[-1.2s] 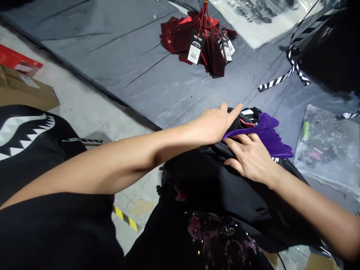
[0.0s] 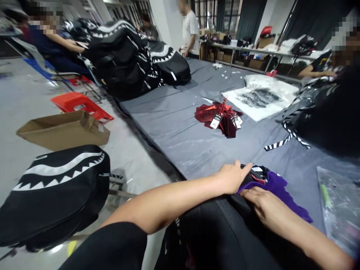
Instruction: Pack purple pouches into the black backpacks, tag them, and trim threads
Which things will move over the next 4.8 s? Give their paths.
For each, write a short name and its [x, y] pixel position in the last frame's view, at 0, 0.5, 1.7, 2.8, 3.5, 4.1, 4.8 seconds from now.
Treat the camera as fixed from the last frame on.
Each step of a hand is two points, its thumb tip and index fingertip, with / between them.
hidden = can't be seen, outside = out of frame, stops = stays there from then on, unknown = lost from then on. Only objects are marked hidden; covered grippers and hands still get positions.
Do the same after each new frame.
black backpack: [236, 232] [240, 242] [234, 230] [240, 240] [222, 235] [236, 244] [239, 228]
purple pouch: [277, 191] [283, 202] [279, 192] [268, 190] [266, 193] [267, 188] [266, 187]
left hand: [241, 187]/[252, 165] [241, 194]/[247, 171] [239, 185]/[247, 166] [236, 184]/[244, 167] [234, 189]/[240, 165] [234, 185]/[243, 167] [235, 183]/[245, 165]
right hand: [257, 204]/[238, 202] [241, 187]/[249, 163] [242, 187]/[247, 162] [237, 183]/[245, 160] [233, 182]/[241, 159] [237, 185]/[244, 160] [236, 183]/[245, 160]

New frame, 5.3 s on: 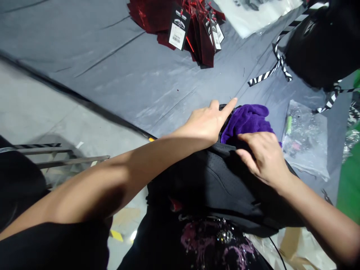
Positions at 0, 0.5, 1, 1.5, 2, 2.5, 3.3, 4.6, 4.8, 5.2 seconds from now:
black backpack: [219, 184] [223, 185] [219, 184] [218, 181] [215, 179] [215, 178] [214, 177] [219, 179] [225, 176] [225, 175]
purple pouch: [249, 123] [251, 124] [252, 122] [251, 122] [251, 120] [250, 121] [248, 121] [234, 118] [266, 113] [266, 113]
left hand: [216, 130]/[235, 99] [217, 130]/[234, 101] [214, 129]/[232, 102] [214, 128]/[231, 103] [215, 129]/[232, 104] [216, 126]/[233, 104] [216, 129]/[233, 105] [241, 131]/[264, 98] [251, 137]/[268, 105] [257, 138]/[266, 110]
right hand: [237, 151]/[234, 135] [220, 158]/[218, 141] [219, 159]/[218, 140] [219, 156]/[218, 136] [218, 157]/[219, 138] [220, 156]/[218, 144] [221, 156]/[217, 143] [283, 127]/[281, 128] outside [327, 180]/[322, 172]

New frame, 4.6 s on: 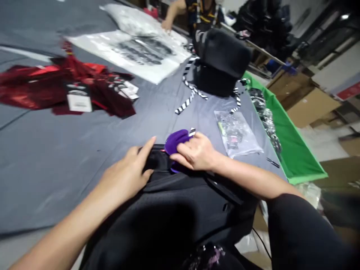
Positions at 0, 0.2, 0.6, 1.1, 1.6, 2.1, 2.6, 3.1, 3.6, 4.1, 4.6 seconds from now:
black backpack: [174, 214] [182, 205] [183, 204] [194, 203] [196, 204] [203, 218] [203, 218] [195, 213] [185, 209] [183, 206] [151, 212]
purple pouch: [177, 143] [199, 127] stops
small black and pink packet: hidden hidden hidden hidden hidden [258, 193] [207, 236] [193, 178] [153, 178] hidden hidden
left hand: [153, 167]/[156, 133] [164, 166]/[164, 136] [171, 163]/[169, 138] [174, 168]/[172, 140] [171, 174]/[169, 142] [248, 207]/[234, 201] [204, 237]/[193, 240] [153, 212]/[147, 194] [142, 203]/[114, 183] [136, 203]/[99, 182] [109, 234]/[45, 212]
right hand: [171, 151]/[183, 147] [246, 87]/[238, 90] [254, 156]/[251, 151] [240, 150]/[240, 142] [243, 155]/[244, 153] [271, 192]/[261, 188] [218, 224]/[203, 224] [201, 183]/[192, 184] [171, 174]/[172, 181] [159, 176]/[160, 184] [73, 221]/[95, 216]

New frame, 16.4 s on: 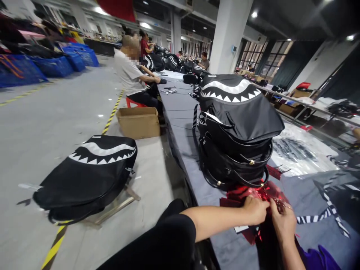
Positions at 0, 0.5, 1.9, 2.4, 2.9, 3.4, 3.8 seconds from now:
bundle of red hang tags: [259, 206] [253, 214] [235, 201] stops
single hang tag with red string: hidden hidden hidden [186, 189] [187, 190] [192, 185] [194, 192]
left hand: [264, 209]/[265, 207] [243, 209]/[243, 210] unknown
right hand: [269, 198]/[270, 201] [280, 202]/[290, 200] [209, 185]/[210, 179] [211, 184]/[211, 184] [213, 184]/[214, 182] [209, 183]/[208, 181] [205, 184]/[207, 188]

